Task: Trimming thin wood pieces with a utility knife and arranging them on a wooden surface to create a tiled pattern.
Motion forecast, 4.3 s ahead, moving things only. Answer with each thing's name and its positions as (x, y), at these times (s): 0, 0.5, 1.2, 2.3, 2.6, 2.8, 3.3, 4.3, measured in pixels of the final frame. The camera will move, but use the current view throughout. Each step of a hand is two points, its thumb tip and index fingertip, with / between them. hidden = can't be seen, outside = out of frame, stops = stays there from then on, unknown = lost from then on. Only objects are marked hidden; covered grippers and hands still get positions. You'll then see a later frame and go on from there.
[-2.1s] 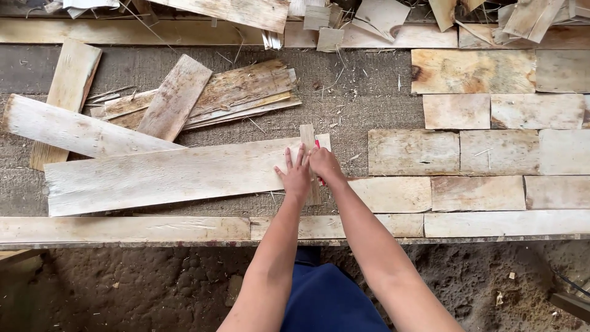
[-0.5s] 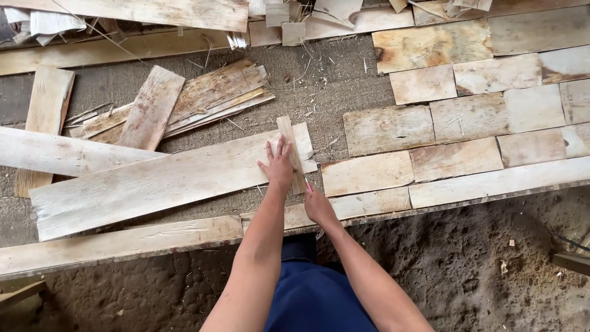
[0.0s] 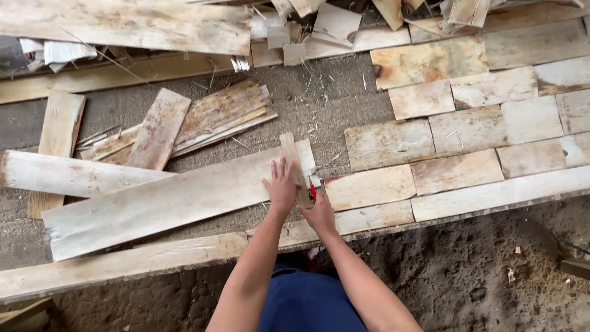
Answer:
red utility knife: (313, 192) (310, 192) (369, 200) (316, 211) stops
narrow wooden guide strip: (296, 171) (294, 171) (362, 169) stops
long wide pale veneer plank: (180, 198) (177, 202) (180, 200) (175, 216) (174, 215) (170, 209) (164, 202) (172, 212)
left hand: (300, 187)/(293, 162) (278, 174)/(271, 152) (279, 155)/(274, 153) (278, 170)/(267, 180) (276, 167)/(267, 177) (270, 158)/(261, 170) (265, 142)/(255, 154) (281, 163)/(267, 167)
right hand: (297, 206)/(314, 197) (297, 207)/(312, 202) (358, 194)/(368, 199) (304, 159)/(307, 180) (303, 155)/(299, 177) (311, 156)/(302, 173) (291, 190)/(295, 186) (308, 160)/(302, 164)

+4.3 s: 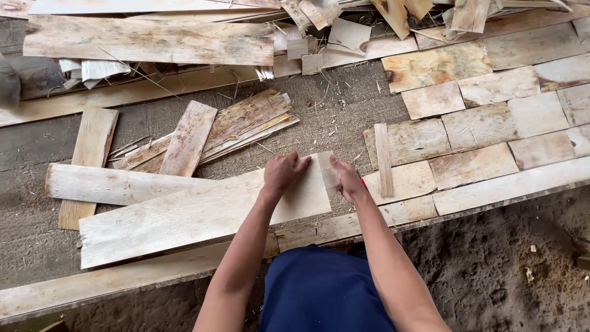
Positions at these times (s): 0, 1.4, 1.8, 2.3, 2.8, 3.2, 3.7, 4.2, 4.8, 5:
long wide pale veneer plank: (207, 212) (207, 210) (206, 211) (202, 212) (198, 214) (198, 214) (198, 214) (202, 212) (196, 214) (196, 214)
small rectangular veneer offcut: hidden hidden (327, 167) (332, 164) (334, 166) (316, 168) (317, 173) (294, 87) (281, 30) (281, 30)
left hand: (311, 161)/(295, 166) (313, 172)/(303, 162) (317, 171)/(303, 162) (314, 168)/(302, 160) (316, 161)/(314, 156) (315, 169)/(311, 165) (314, 172)/(310, 168) (272, 177)/(269, 167) (270, 186)/(263, 172) (269, 186)/(263, 172)
right hand: (335, 157)/(328, 162) (325, 170)/(333, 173) (321, 169)/(331, 171) (331, 163)/(335, 166) (330, 162)/(334, 161) (338, 163)/(335, 158) (319, 171)/(326, 162) (308, 93)/(305, 90) (368, 164)/(372, 161) (357, 159)/(362, 159)

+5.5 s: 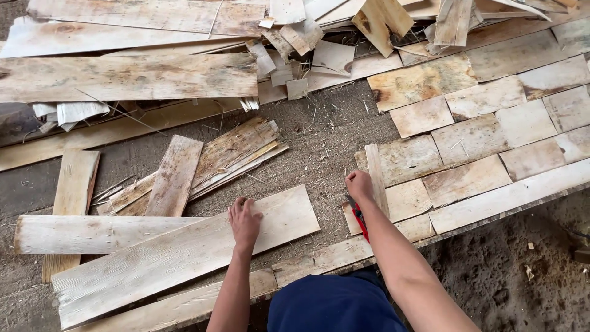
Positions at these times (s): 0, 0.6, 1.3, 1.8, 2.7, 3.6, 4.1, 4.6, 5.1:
red utility knife: (359, 218) (359, 218) (359, 218) (357, 216) (355, 212) (349, 221) (351, 225) (354, 224) (369, 209)
narrow wooden guide strip: (376, 178) (376, 178) (376, 177) (286, 181) (241, 109) stops
long wide pale veneer plank: (184, 255) (186, 248) (186, 250) (184, 254) (191, 254) (201, 272) (222, 271) (213, 270) (235, 229)
left hand: (262, 216)/(254, 202) (262, 216)/(253, 202) (262, 215)/(253, 201) (262, 215)/(253, 201) (255, 207)/(253, 202) (285, 226)/(281, 229) (272, 223)/(261, 209) (267, 213)/(264, 210) (282, 187)/(281, 184)
right hand: (346, 181)/(346, 181) (344, 161)/(351, 159) (372, 197)/(386, 189) (303, 204)/(307, 190) (352, 223)/(364, 218) (344, 197)/(333, 207) (338, 217)/(345, 212) (341, 219)/(346, 214) (359, 208)/(359, 203)

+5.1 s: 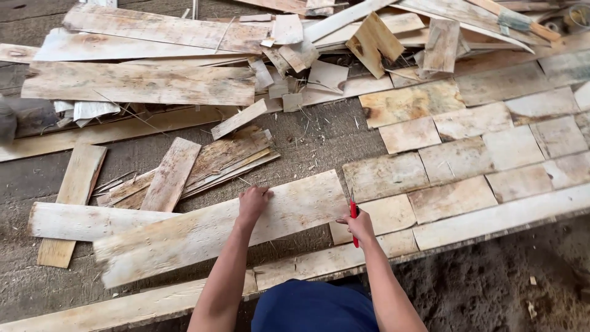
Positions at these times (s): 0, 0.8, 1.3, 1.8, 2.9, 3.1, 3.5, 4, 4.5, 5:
red utility knife: (354, 219) (318, 105) (307, 103) (343, 46) (352, 78) (296, 90) (287, 113) (312, 219) stops
narrow wooden guide strip: (239, 119) (239, 119) (239, 119) (239, 119) (239, 119) (239, 119) (241, 110) (286, 191) stops
long wide pale veneer plank: (221, 227) (235, 208) (235, 208) (236, 206) (230, 211) (233, 214) (226, 216) stops
small square veneer scrap: (292, 102) (292, 102) (293, 105) (310, 22) (314, 20) (314, 20) (314, 20) (314, 20) hidden hidden
notched pale veneer scrap: (327, 77) (327, 77) (327, 77) (327, 77) (334, 66) stops
left hand: (272, 193)/(272, 190) (259, 182)/(253, 173) (260, 192)/(250, 181) (258, 189)/(250, 178) (260, 188)/(251, 178) (259, 187)/(252, 177) (256, 185)/(252, 175) (252, 186)/(252, 177) (240, 184)/(246, 184) (241, 182)/(240, 183)
right hand: (344, 218)/(346, 214) (308, 111)/(314, 112) (298, 108)/(301, 107) (327, 47)/(332, 48) (342, 74)/(346, 77) (282, 86)/(283, 92) (272, 115)/(278, 114) (299, 214)/(306, 214) (300, 217)/(307, 215) (299, 219)/(305, 218)

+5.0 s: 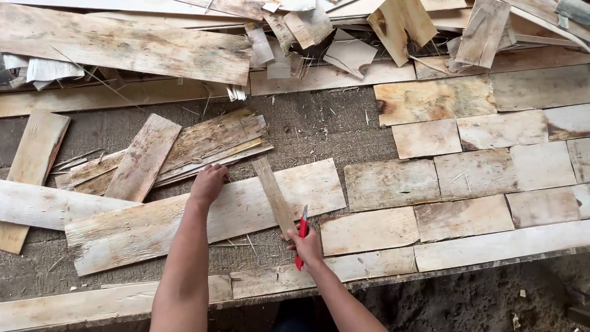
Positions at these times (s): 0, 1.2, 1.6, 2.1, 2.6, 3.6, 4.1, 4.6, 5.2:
red utility knife: (302, 235) (296, 240) (282, 246) (281, 241) (276, 234) stops
narrow wooden guide strip: (276, 198) (264, 201) (253, 208) stops
left hand: (226, 178)/(225, 179) (220, 186)/(219, 185) (223, 184)/(222, 180) (254, 198)/(249, 182) stops
right hand: (287, 232)/(294, 229) (281, 235)/(286, 235) (267, 244)/(272, 240) (266, 238)/(270, 237) (270, 240)/(271, 238) stops

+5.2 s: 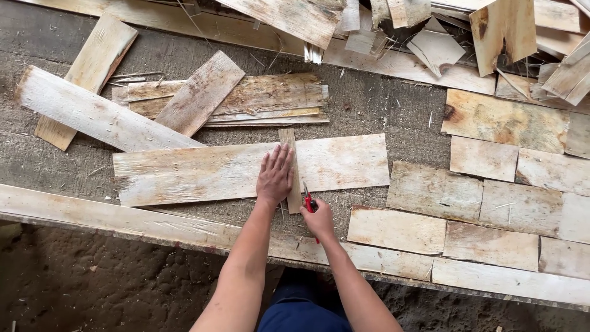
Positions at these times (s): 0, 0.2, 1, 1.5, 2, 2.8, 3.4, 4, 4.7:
red utility knife: (311, 207) (311, 197) (298, 159) (293, 156) (294, 168) (303, 209) (313, 187) (300, 155) (299, 162)
left hand: (292, 169)/(293, 150) (294, 169)/(293, 149) (294, 191)/(291, 156) (289, 181)/(291, 155) (285, 175)/(292, 154) (296, 190)/(293, 153) (295, 189)/(293, 155) (292, 188)/(293, 156) (293, 183)/(294, 157)
right hand: (300, 210)/(303, 207) (301, 200)/(308, 191) (300, 176)/(302, 152) (294, 178)/(294, 148) (294, 189)/(295, 160) (304, 232)/(306, 199) (313, 197)/(310, 207) (295, 161)/(297, 171) (294, 166)/(295, 180)

